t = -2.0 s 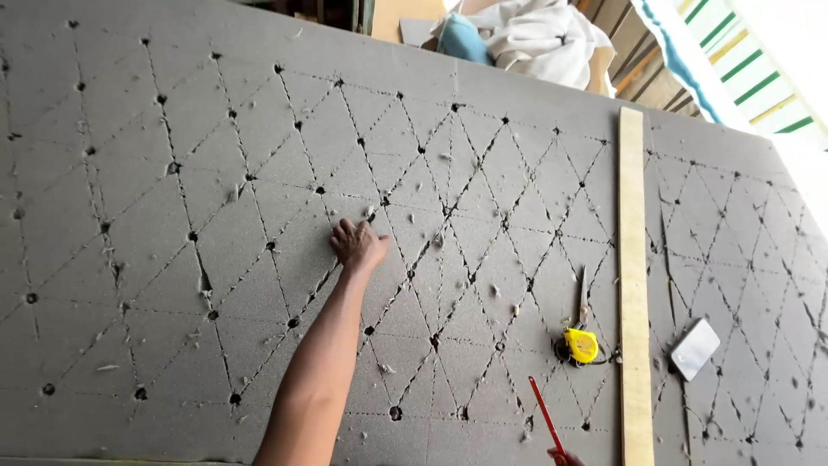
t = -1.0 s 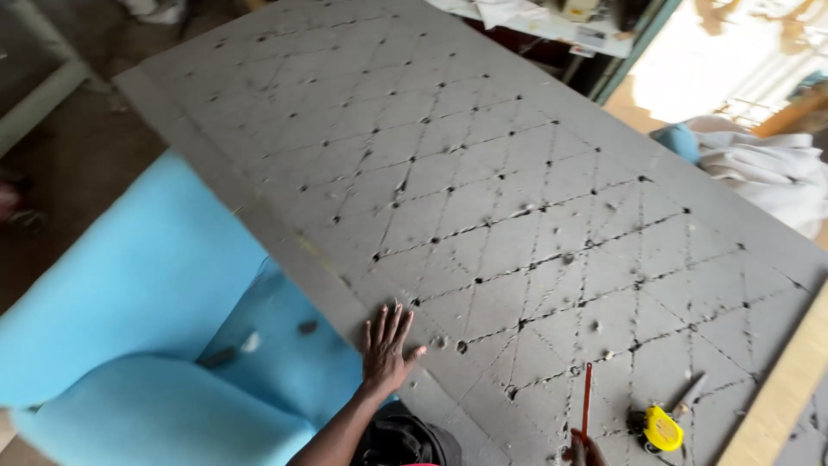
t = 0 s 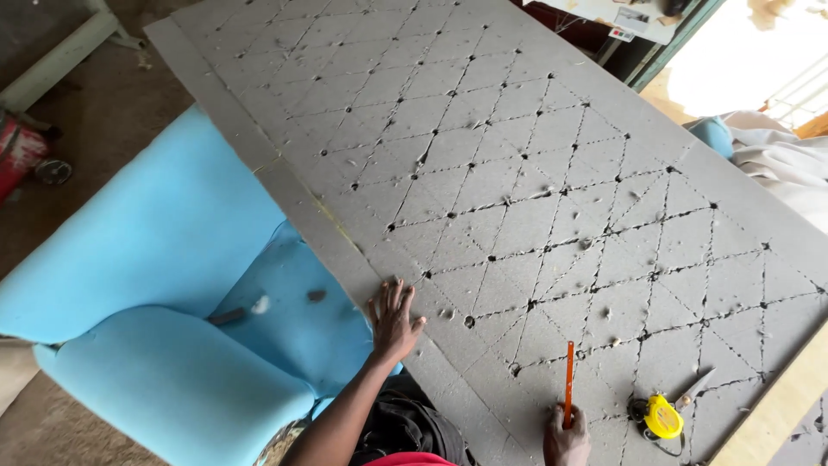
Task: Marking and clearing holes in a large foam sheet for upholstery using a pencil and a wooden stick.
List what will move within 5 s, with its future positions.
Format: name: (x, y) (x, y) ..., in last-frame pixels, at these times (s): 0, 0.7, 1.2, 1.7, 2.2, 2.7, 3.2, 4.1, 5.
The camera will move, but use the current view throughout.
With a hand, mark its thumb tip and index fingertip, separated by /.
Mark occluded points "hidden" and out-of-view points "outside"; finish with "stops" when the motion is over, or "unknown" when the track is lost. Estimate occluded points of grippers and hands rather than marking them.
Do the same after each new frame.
thin orange hacksaw blade: (568, 399) (551, 271) (437, 167) (398, 178) (398, 182) (398, 177) (404, 176) (420, 182) (444, 181)
left hand: (423, 318)/(412, 288) (409, 200)/(391, 180) (392, 200)/(384, 188) (389, 198)/(371, 183) (391, 204)/(373, 186) (389, 197)/(372, 185) stops
right hand: (560, 408)/(559, 404) (551, 278)/(549, 286) (438, 168)/(434, 167) (415, 170)/(402, 175) (409, 174)/(414, 178) (406, 172)/(415, 172) (417, 168)/(421, 168) (433, 180)/(436, 177) (460, 175)/(459, 175)

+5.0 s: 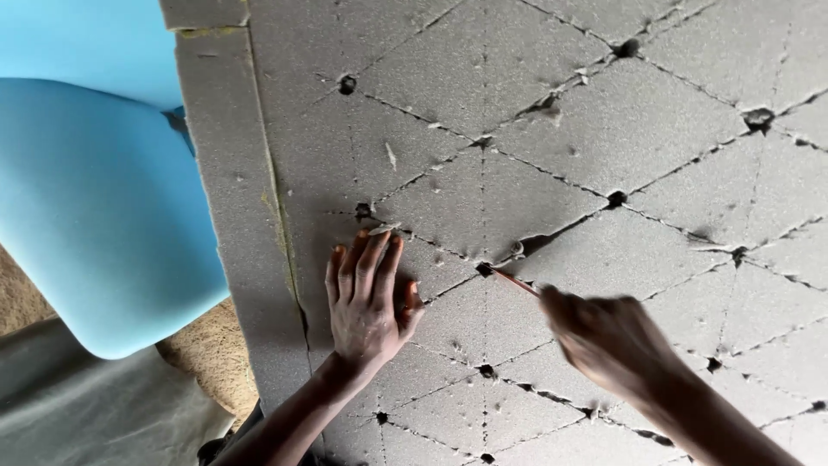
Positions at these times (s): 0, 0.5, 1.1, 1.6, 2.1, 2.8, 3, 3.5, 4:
thin orange hacksaw blade: (534, 294) (551, 296) (594, 319) (646, 345) (673, 361) (676, 353) (719, 377) (703, 364) (692, 353)
left hand: (414, 283)/(397, 240) (416, 282)/(396, 237) (418, 283)/(402, 238) (420, 282)/(400, 238) (419, 281)/(401, 238) (430, 285)/(409, 243) stops
right hand: (567, 312)/(564, 323) (584, 311)/(574, 320) (617, 333)/(618, 349) (660, 357)/(671, 369) (685, 377)/(696, 384) (679, 360)/(692, 377) (725, 389)/(738, 397) (720, 375)/(707, 364) (717, 359)/(715, 369)

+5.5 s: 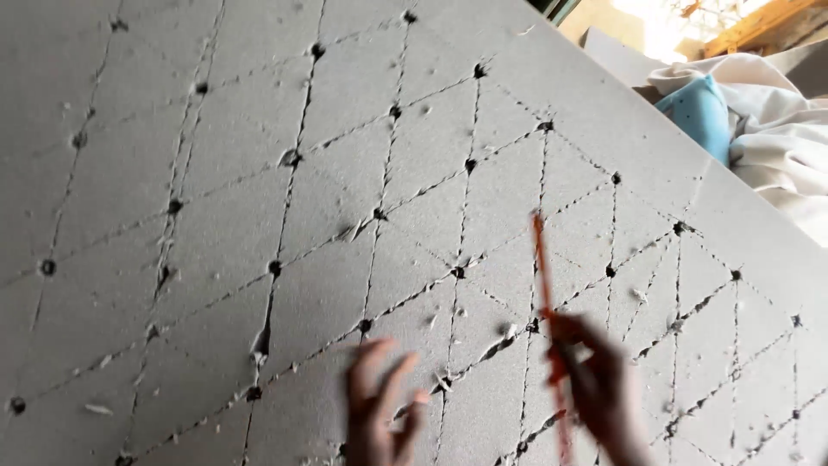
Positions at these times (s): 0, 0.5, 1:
thin orange hacksaw blade: (551, 326) (443, 246) (597, 174)
left hand: (421, 395)/(416, 359) (432, 258)/(448, 267) (599, 190)/(588, 191)
right hand: (553, 344)/(546, 320) (631, 225)/(624, 210) (631, 227)/(626, 216)

